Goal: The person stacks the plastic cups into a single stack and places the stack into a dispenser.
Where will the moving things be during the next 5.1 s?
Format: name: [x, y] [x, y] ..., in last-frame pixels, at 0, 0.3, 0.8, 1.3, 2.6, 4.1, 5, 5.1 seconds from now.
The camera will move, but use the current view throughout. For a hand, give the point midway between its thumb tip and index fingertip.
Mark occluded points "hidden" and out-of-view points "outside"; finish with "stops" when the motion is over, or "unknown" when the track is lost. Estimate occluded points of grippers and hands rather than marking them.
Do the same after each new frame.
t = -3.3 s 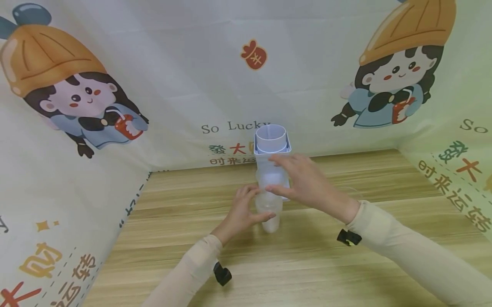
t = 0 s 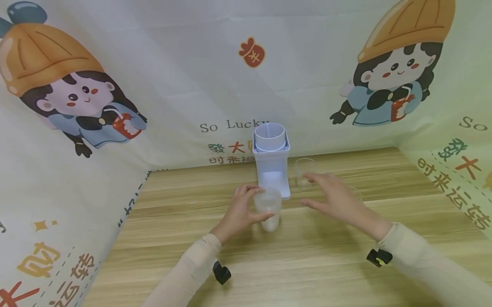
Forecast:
clear plastic cup: [346, 202] [346, 202] [346, 202] [344, 202] [344, 202] [312, 203] [295, 207] [294, 207]
right hand: [292, 185] [302, 184] [316, 184] [326, 192] [327, 189] [299, 189] [283, 194] [283, 194]

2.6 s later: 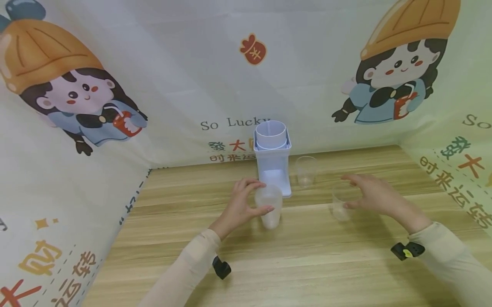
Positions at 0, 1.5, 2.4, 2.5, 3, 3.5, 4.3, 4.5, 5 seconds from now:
clear plastic cup: [345, 200] [313, 202] [296, 206] [295, 206] [297, 206] [297, 200] [298, 189] [298, 186] [298, 178]
right hand: [328, 188] [301, 188] [284, 193] [284, 193] [284, 191] [285, 187] [285, 176] [284, 174] [286, 166]

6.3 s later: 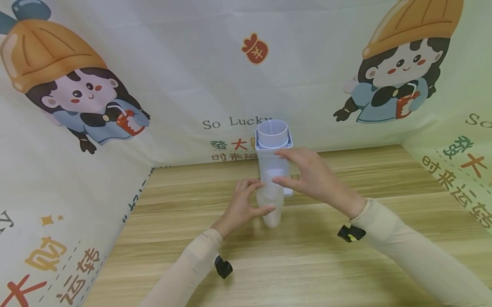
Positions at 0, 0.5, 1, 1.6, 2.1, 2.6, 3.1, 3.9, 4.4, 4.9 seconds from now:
clear plastic cup: [274, 172] [273, 182] [272, 192] [271, 197] [271, 199] [271, 201] [271, 200] hidden hidden hidden
right hand: [267, 166] [263, 174] [261, 181] [261, 186] [260, 188] [261, 189] [263, 187] [274, 181] [282, 181] [293, 166]

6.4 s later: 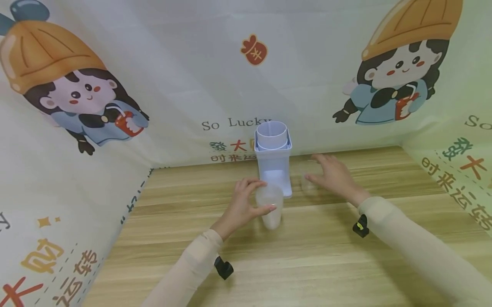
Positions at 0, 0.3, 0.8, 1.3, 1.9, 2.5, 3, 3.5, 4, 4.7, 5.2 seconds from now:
clear plastic cup: [311, 176] [309, 180] [310, 190] [309, 197] [298, 205] [296, 205] [299, 199] [296, 192] [298, 177] [272, 171] [271, 178]
right hand: [299, 165] [297, 169] [297, 177] [296, 184] [286, 190] [284, 191] [287, 185] [285, 178] [284, 164] [266, 164] [262, 170]

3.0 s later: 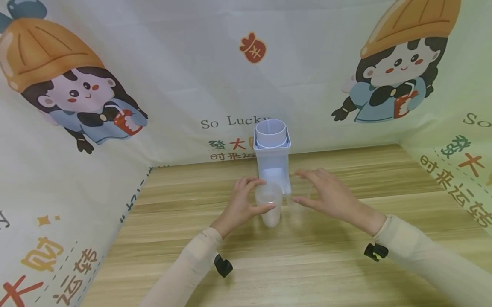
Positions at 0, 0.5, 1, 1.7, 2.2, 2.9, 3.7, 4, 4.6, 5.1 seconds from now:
clear plastic cup: [298, 197] [295, 189] [297, 175] [272, 169] [271, 176] [269, 191] [269, 198] [269, 199] [270, 199] hidden
right hand: [286, 183] [284, 176] [283, 163] [265, 162] [261, 168] [258, 182] [258, 188] [259, 188] [260, 188] [265, 186]

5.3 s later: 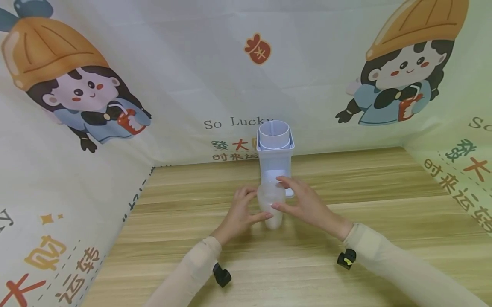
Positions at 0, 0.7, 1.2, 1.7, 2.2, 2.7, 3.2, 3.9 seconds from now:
stack of clear plastic cups: [272, 205] [272, 204] [275, 190] [278, 168] [279, 141] [276, 116] [274, 101] [273, 113]
left hand: [261, 200] [261, 200] [263, 187] [265, 168] [266, 143] [262, 117] [259, 103] [260, 116]
right hand: [267, 188] [268, 188] [272, 175] [276, 153] [275, 127] [274, 99] [270, 86] [268, 100]

